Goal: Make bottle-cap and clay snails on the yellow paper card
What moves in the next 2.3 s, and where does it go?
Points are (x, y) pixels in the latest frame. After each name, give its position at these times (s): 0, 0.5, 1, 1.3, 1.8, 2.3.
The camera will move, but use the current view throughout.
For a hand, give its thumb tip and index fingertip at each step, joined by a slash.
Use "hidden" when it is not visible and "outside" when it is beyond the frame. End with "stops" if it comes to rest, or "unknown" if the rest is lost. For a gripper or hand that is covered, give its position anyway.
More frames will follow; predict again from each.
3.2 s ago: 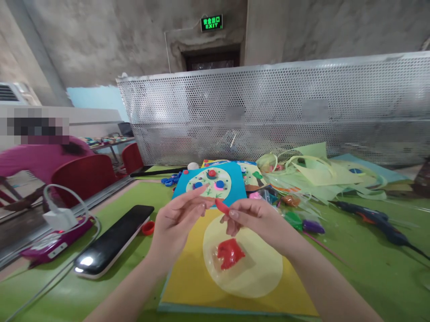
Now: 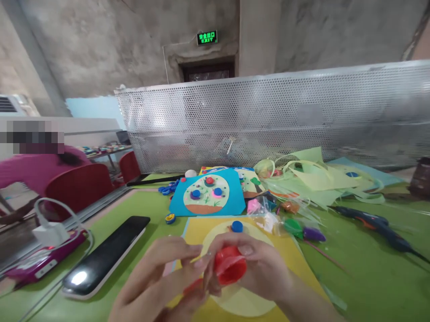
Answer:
red bottle cap: (230, 266) (219, 282) (219, 251) (230, 254) (237, 259) (238, 259)
right hand: (240, 251)/(208, 273) (236, 274)/(207, 267) (228, 245)/(214, 237) (234, 238)/(216, 264) (210, 286)/(207, 275) (205, 271)/(219, 284)

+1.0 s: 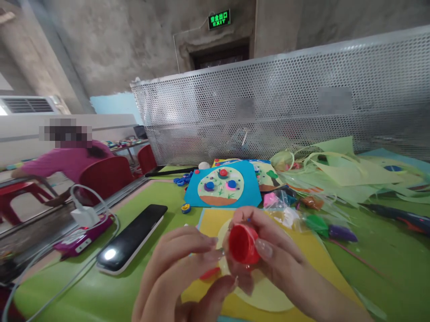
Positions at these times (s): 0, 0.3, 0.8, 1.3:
red bottle cap: (244, 245) (257, 249) (265, 255) (265, 256)
left hand: (214, 267)/(212, 254) (207, 263)/(222, 252) (216, 277)/(169, 222) (218, 265)/(186, 216)
right hand: (253, 239)/(235, 229) (260, 232)/(239, 257) (233, 279)/(230, 268) (226, 263)/(242, 278)

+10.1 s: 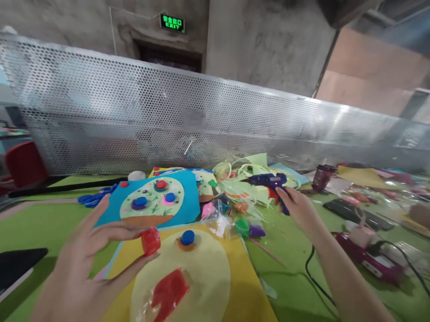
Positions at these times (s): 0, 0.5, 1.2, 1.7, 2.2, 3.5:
red bottle cap: hidden (155, 246) (153, 256) (153, 252) (163, 265) outside
dark blue hot glue gun: (271, 183) (300, 211) (299, 223) stops
right hand: (274, 191)/(275, 203) (296, 209)/(297, 207) (218, 236)/(215, 233) (156, 262)/(155, 255) (167, 271)/(162, 264) (156, 310)/(147, 308)

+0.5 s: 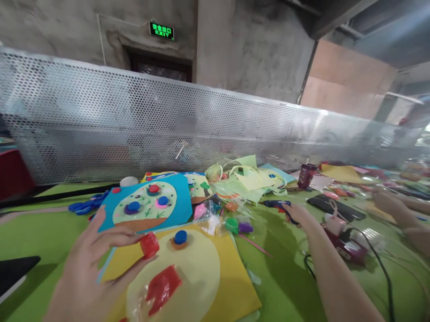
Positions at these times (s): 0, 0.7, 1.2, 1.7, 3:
red bottle cap: (149, 244) (147, 251) (147, 249) (157, 262) (147, 307)
dark blue hot glue gun: (284, 207) (278, 217) stops
left hand: (147, 245)/(133, 245) (151, 255)/(130, 242) (149, 252)/(132, 229) outside/(106, 296) outside/(108, 240)
right hand: (281, 206)/(282, 204) (208, 234)/(205, 231) (150, 258)/(150, 252) (160, 267)/(156, 262) (151, 296)/(142, 297)

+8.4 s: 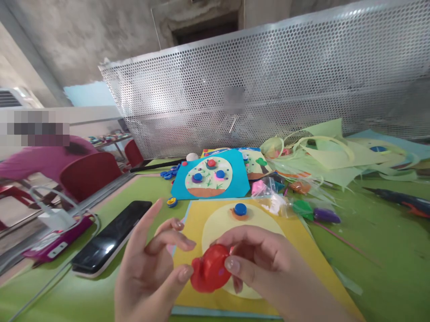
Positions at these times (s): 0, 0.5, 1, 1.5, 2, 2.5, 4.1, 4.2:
red clay strip: (198, 277) (201, 274) (209, 260) (217, 238) (216, 237) (214, 237) (212, 216) (212, 218)
red bottle cap: (216, 266) (219, 261) (227, 248) (226, 231) (226, 230) (225, 230) (222, 224) (222, 225)
left hand: (187, 251)/(160, 202) (180, 273)/(154, 201) (182, 295)/(146, 198) (184, 285)/(188, 248) (179, 278)/(201, 248) (161, 261)/(159, 229) unknown
right hand: (223, 258)/(218, 251) (222, 252)/(221, 246) (233, 236)/(228, 237) (227, 223)/(227, 226) (227, 223)/(228, 226) (227, 221)/(226, 223) (228, 224)/(230, 226) (228, 224)/(230, 225)

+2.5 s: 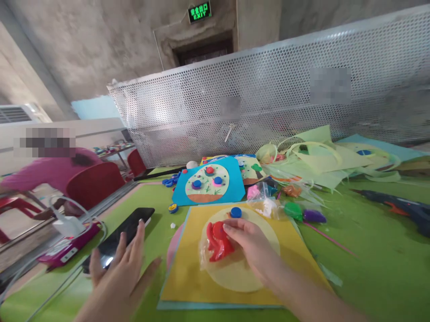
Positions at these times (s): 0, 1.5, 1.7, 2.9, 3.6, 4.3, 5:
red clay strip: (211, 237) (209, 219) (209, 220) (204, 237) (200, 252) stops
red bottle cap: (220, 231) (218, 225) (218, 226) (216, 235) (210, 247) stops
right hand: (222, 223)/(222, 225) (222, 224)/(225, 227) (222, 225)/(226, 227) (220, 234)/(217, 230) (219, 250)/(209, 244) stops

